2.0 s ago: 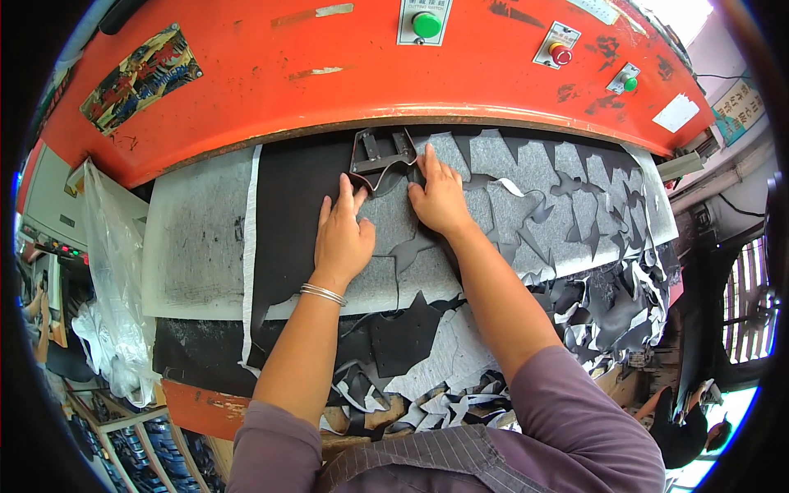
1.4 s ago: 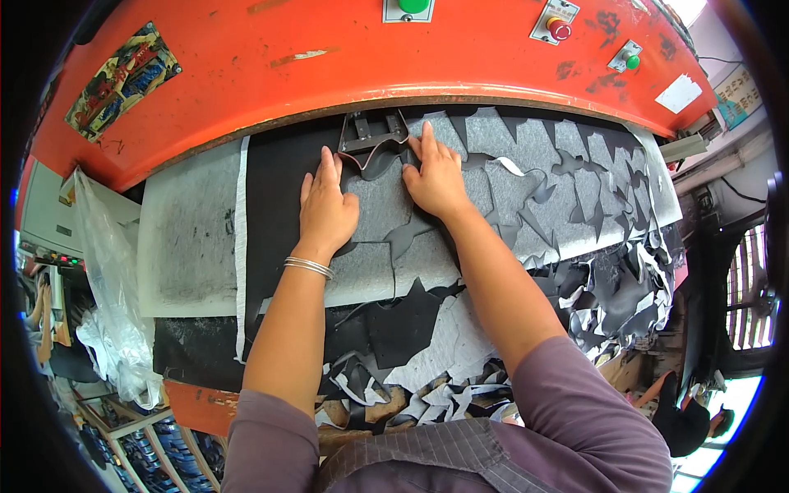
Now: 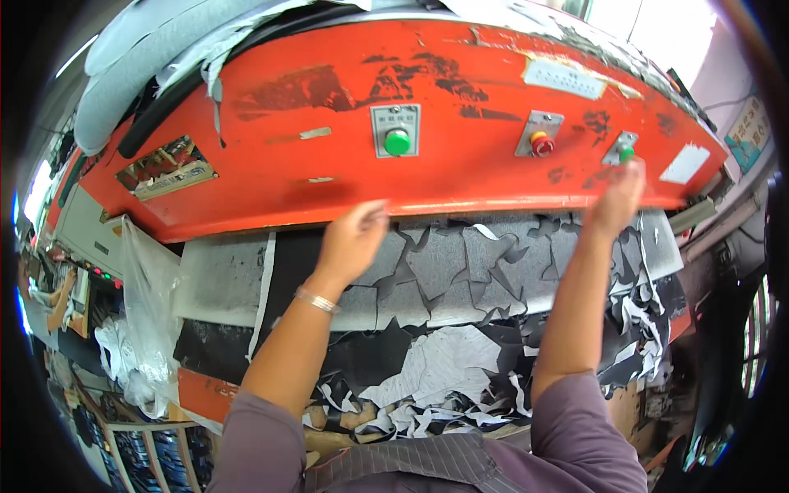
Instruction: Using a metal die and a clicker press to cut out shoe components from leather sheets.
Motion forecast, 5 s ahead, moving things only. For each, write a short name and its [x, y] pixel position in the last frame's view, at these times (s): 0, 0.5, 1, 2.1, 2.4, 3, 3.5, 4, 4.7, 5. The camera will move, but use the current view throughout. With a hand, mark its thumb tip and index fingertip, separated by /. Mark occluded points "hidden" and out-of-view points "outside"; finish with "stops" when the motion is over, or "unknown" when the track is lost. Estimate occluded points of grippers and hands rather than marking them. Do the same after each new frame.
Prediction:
angular metal cutting die: hidden hidden hidden [390, 219] [374, 221] [365, 379] [335, 316] [315, 282] [303, 283] [302, 282]
angular cut leather piece: hidden hidden hidden hidden hidden [368, 371] [351, 402] [335, 389] stops
left hand: [376, 224]/[373, 207] [417, 341]/[403, 347] [367, 437]/[363, 433] [332, 340]/[316, 312] [332, 338]/[309, 309] [372, 420]/[360, 361] [315, 406]/[311, 403] [266, 353]/[253, 333] [291, 320]/[272, 289] [288, 316]/[270, 288]
right hand: [617, 162]/[623, 156] [682, 227]/[680, 215] [372, 348]/[375, 319] [382, 238]/[384, 233] [391, 232]/[401, 234] [380, 414]/[381, 404] [321, 333]/[332, 326] [280, 303]/[288, 295] [324, 314]/[322, 274] [324, 313]/[320, 275]

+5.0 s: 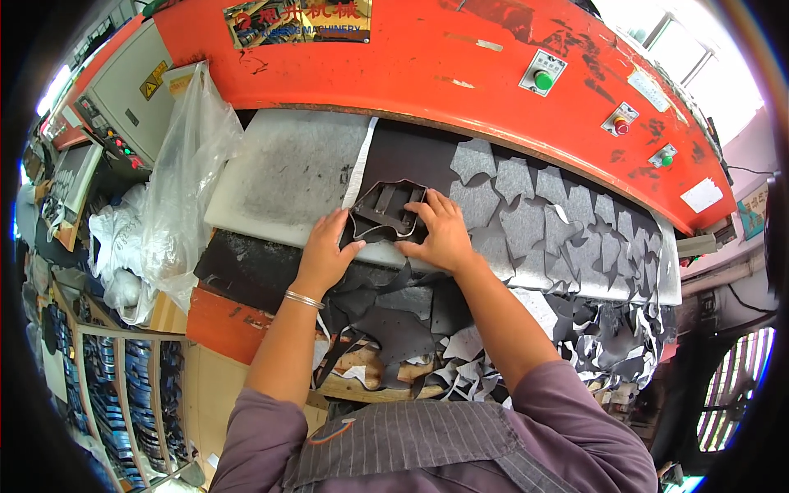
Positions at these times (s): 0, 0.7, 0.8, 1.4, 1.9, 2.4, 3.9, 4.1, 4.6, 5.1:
angular metal cutting die: [388, 210] [397, 214] [397, 214] [397, 214] [397, 214] [397, 214] [423, 196] [425, 193] [425, 184] [423, 194]
left hand: [361, 244]/[344, 210] [361, 243]/[338, 207] [396, 243]/[376, 213] [555, 349]/[542, 339] [450, 389]/[434, 388] [381, 299]/[374, 287] [387, 246]/[378, 206] [394, 245]/[379, 204] [389, 233]/[369, 199] [388, 248]/[371, 212]
right hand: [403, 247]/[411, 206] [488, 229]/[520, 176] [575, 216]/[605, 185] [711, 254]/[710, 256] [692, 278]/[707, 264] [447, 262]/[451, 218] [435, 227]/[455, 195] [436, 229]/[459, 195] [451, 225]/[470, 185] [436, 230]/[465, 198]

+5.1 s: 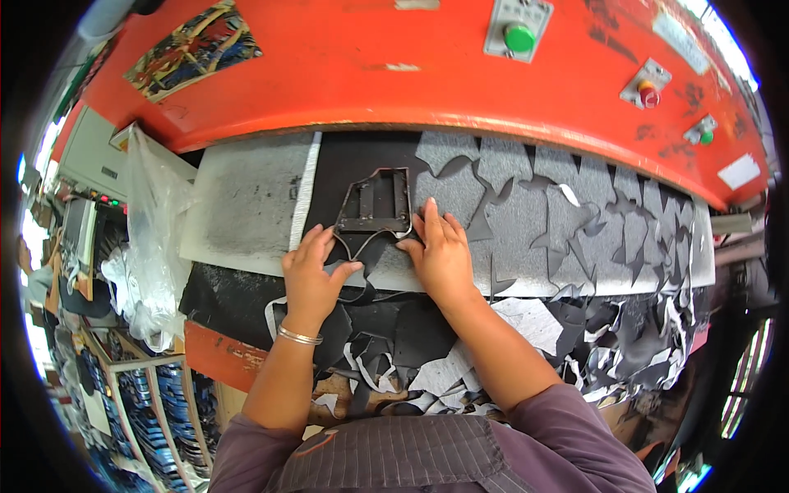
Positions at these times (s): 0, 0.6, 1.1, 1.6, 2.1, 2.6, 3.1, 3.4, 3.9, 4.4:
angular metal cutting die: [374, 207] [357, 270] [367, 252] [375, 239] [381, 230] [402, 300] [387, 167] [379, 162] [377, 146] [371, 143]
angular grey-backed leather piece: hidden hidden hidden hidden hidden [399, 288] [398, 280] [404, 348] [392, 347] [392, 347]
left hand: [351, 267]/[326, 231] [586, 270]/[567, 244] [446, 405]/[430, 397] [408, 421]/[400, 416] [357, 302]/[335, 272] [399, 306]/[392, 254] [385, 308]/[389, 297] [385, 366]/[393, 348] [355, 194]/[333, 154] [351, 188]/[332, 152]
right hand: [401, 243]/[431, 201] [754, 195]/[748, 198] [755, 284]/[751, 260] [427, 357]/[430, 319] [394, 265]/[380, 237] [424, 333]/[414, 312] [391, 194]/[378, 184] [395, 191]/[378, 159] [400, 181]/[434, 134] [402, 176]/[440, 126]

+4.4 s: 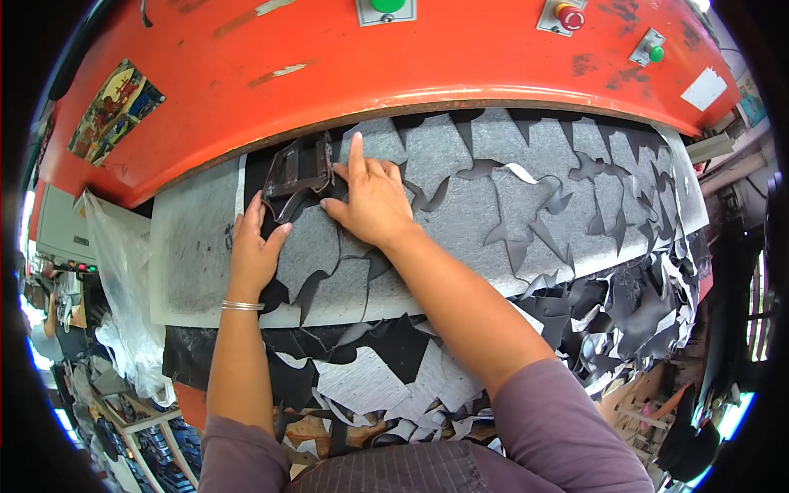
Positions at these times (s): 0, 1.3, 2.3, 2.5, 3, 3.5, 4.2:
angular metal cutting die: [298, 173] hidden [331, 189] [339, 174] [455, 291] [524, 366] [576, 314]
angular cut leather piece: hidden hidden hidden hidden [418, 335] [493, 396] [279, 362]
left hand: [286, 227]/[260, 192] [428, 407]/[411, 401] [315, 325]/[294, 297] [323, 303]/[294, 270] [421, 415]/[352, 320] [482, 453]/[482, 395] [268, 365]/[255, 368]
right hand: [335, 204]/[365, 138] [750, 205]/[744, 188] [330, 234]/[321, 213] [322, 215]/[319, 209] [413, 369]/[407, 346] [503, 440]/[502, 427] [595, 338]/[597, 320]

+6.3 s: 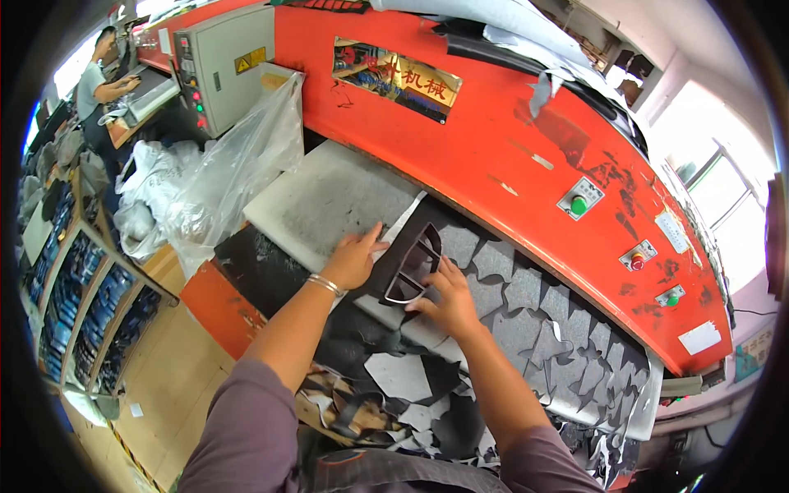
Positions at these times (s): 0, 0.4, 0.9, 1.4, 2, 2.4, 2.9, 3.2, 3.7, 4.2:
half-moon metal cutting die: [413, 264] [396, 245] [395, 243] [391, 237] [388, 250] stops
left hand: [368, 258]/[376, 225] [360, 250]/[373, 217] [360, 241]/[379, 210] [357, 233]/[377, 208] [364, 219]/[369, 191] [579, 350]/[575, 342] [408, 403]/[392, 398] [348, 427]/[338, 422] [337, 375]/[334, 358] [325, 311]/[330, 275]
right hand: [414, 312]/[431, 284] [391, 285]/[404, 261] [402, 268]/[425, 229] [401, 261]/[424, 224] [487, 270]/[526, 228] [694, 354]/[685, 365] [692, 398]/[693, 390] [511, 378]/[527, 357] [363, 297]/[368, 279] [373, 295]/[383, 283]

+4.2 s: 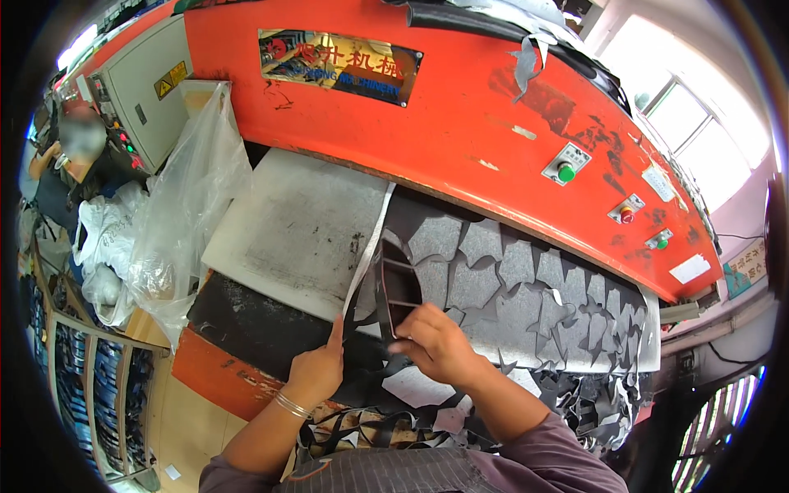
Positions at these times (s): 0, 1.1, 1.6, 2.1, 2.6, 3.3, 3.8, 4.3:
half-moon metal cutting die: [397, 283] [420, 233] [418, 378] [534, 401] [612, 400] [615, 406] stops
black leather sheet with cutouts: [493, 290] [494, 290] [476, 276] stops
half-moon cut leather piece: hidden hidden hidden [530, 430] [425, 405] [388, 390] [484, 401] [518, 393]
left hand: [340, 356]/[333, 317] [336, 390]/[335, 360] [428, 393]/[425, 353] [551, 429]/[526, 391] [440, 390]/[421, 385] [399, 385]/[374, 368] [483, 411]/[481, 395] [492, 425]/[500, 388]
right hand: [395, 339]/[402, 325] [410, 281]/[439, 247] [438, 447]/[452, 391] [543, 438]/[541, 411] [613, 408]/[624, 393] [536, 406]/[554, 373] [522, 397]/[528, 379] [519, 418]/[511, 406]

